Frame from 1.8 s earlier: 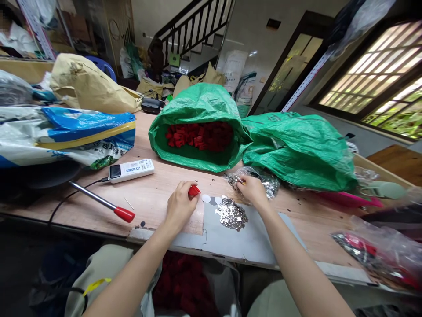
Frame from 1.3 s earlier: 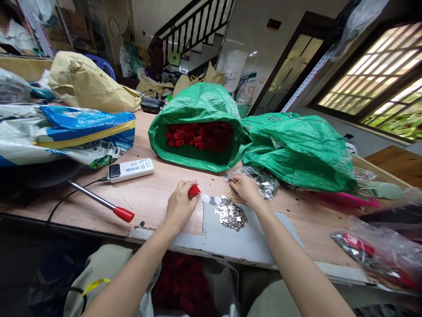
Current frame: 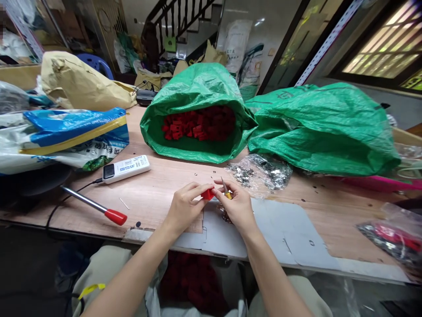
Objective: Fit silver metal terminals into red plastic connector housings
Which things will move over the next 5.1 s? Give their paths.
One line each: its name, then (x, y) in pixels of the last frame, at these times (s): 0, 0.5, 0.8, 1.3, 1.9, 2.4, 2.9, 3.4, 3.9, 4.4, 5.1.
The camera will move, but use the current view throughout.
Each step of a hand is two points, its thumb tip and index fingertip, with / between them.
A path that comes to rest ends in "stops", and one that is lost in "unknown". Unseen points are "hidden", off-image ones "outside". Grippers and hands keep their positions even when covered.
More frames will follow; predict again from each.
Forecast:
red plastic connector housing: (208, 194) (210, 194) (209, 196) (210, 196) (204, 191) (211, 198) (210, 197) (204, 190) (191, 180) (196, 181) (213, 202)
small yellow-handled screwdriver: (227, 192) (227, 190) (228, 193) (228, 193) (224, 204) (237, 197) (239, 195) (237, 202) (206, 225) (218, 211) (236, 198)
left hand: (207, 196)/(216, 185) (206, 196)/(218, 186) (206, 197)/(217, 188) (210, 200)/(218, 190) (204, 196)/(212, 185) (214, 204)/(218, 192) (215, 204)/(215, 190) (209, 194)/(207, 184) (195, 179)/(192, 174) (201, 186)/(198, 175) (209, 205)/(222, 195)
right hand: (212, 188)/(215, 181) (217, 189)/(216, 195) (218, 188)/(220, 201) (219, 193)/(218, 201) (219, 207)/(219, 208) (222, 193)/(226, 200) (224, 191)/(226, 197) (222, 202)/(224, 206) (199, 224)/(197, 230) (205, 215)/(206, 217) (219, 197)/(222, 192)

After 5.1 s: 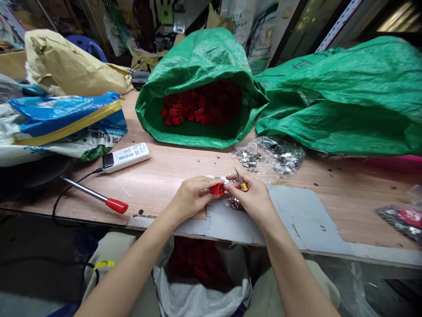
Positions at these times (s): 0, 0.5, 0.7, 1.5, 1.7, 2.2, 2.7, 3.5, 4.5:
red plastic connector housing: (217, 189) (218, 210) (218, 218) stops
small yellow-handled screwdriver: (242, 184) (247, 193) (235, 222) (243, 225) (243, 226) (242, 224) (241, 226) (242, 226) (235, 223)
left hand: (213, 192)/(227, 182) (219, 214)/(229, 201) (217, 223)/(231, 211) stops
right hand: (223, 183)/(226, 179) (247, 192)/(238, 193) (240, 223)/(232, 220) (233, 222)/(230, 228) (231, 222)/(227, 229) stops

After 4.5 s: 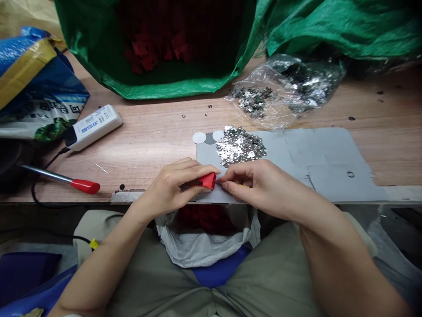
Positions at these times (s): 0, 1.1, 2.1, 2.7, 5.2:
red plastic connector housing: (208, 181) (210, 180) (199, 157) (186, 154) hidden
small yellow-handled screwdriver: (231, 183) (238, 186) (244, 157) (235, 175) hidden
bunch of red connector housings: (162, 46) (162, 46) (162, 46) (162, 46) (154, 33)
left hand: (210, 188)/(223, 172) (211, 188)/(226, 173) (201, 161)/(193, 155) (180, 139)/(188, 153) unknown
right hand: (224, 184)/(221, 191) (228, 183)/(223, 190) (244, 157)/(237, 157) (212, 166)/(198, 140) (147, 69)/(147, 61)

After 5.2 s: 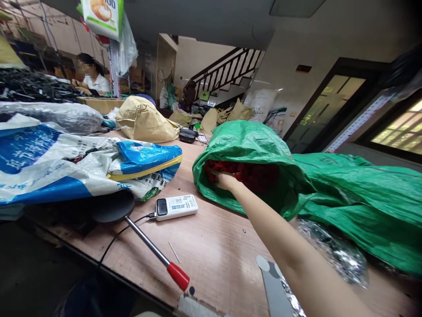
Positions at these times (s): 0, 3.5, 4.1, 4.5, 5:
red plastic connector housing: hidden (276, 249) (268, 275) (274, 288) (273, 280)
small yellow-handled screwdriver: hidden hidden (325, 275) (303, 250) (300, 248)
bunch of red connector housings: (228, 170) (242, 206) stops
right hand: (214, 181)/(215, 176) (288, 251)/(284, 252) (310, 267)/(301, 263) (298, 250)/(293, 247) (294, 246)/(293, 249)

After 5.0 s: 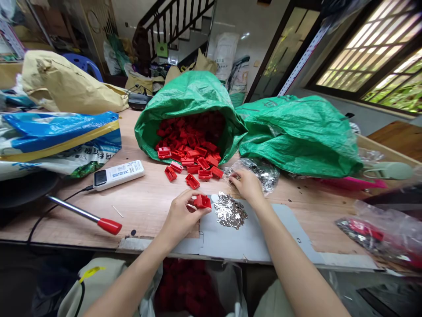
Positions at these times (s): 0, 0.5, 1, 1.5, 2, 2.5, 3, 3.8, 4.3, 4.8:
red plastic connector housing: (202, 202) (202, 202) (204, 207) (205, 208) (206, 212) (207, 215) (202, 204) (205, 208) (203, 206) (208, 209)
small yellow-handled screwdriver: (235, 176) (241, 197) (225, 204) (228, 204) (225, 206) (223, 208) (232, 219) (238, 207) (242, 205) (231, 211)
left hand: (210, 208)/(206, 197) (210, 207)/(206, 198) (210, 209)/(210, 204) (209, 211)/(210, 201) (209, 215)/(212, 205) (210, 220)/(212, 206) (208, 211)/(204, 202) (212, 215)/(205, 204) (212, 214)/(204, 202) (210, 217)/(214, 197)
right hand: (231, 177)/(231, 179) (223, 192)/(224, 187) (209, 200)/(209, 198) (215, 203)/(215, 208) (212, 205)/(212, 210) (216, 210)/(211, 215) (224, 218)/(223, 222) (222, 204)/(224, 208) (224, 205)/(225, 206) (219, 211)/(221, 200)

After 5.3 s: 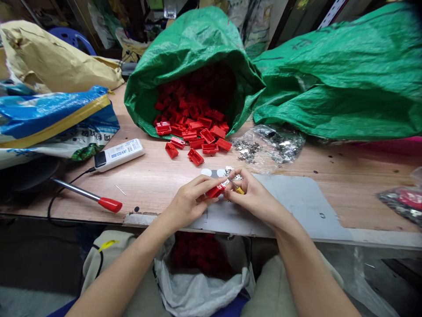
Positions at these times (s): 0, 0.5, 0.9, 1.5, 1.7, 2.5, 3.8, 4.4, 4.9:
red plastic connector housing: (214, 191) (213, 194) (214, 198) (215, 206) (214, 207) (215, 208) (215, 206) stops
small yellow-handled screwdriver: (238, 188) (236, 191) (237, 195) (234, 211) (232, 212) (238, 214) (232, 212) (229, 208) (229, 208)
left hand: (216, 197)/(229, 177) (218, 201)/(224, 185) (218, 207)/(224, 188) (220, 216)/(221, 202) (221, 217)/(221, 203) (220, 216)/(222, 203) (220, 215)/(219, 202) stops
right hand: (222, 191)/(229, 180) (222, 194)/(228, 182) (222, 196)/(229, 185) (232, 213)/(228, 215) (232, 214)/(230, 217) (230, 213)/(230, 219) (229, 213)/(230, 214) (228, 210)/(229, 211) (229, 209)/(229, 214)

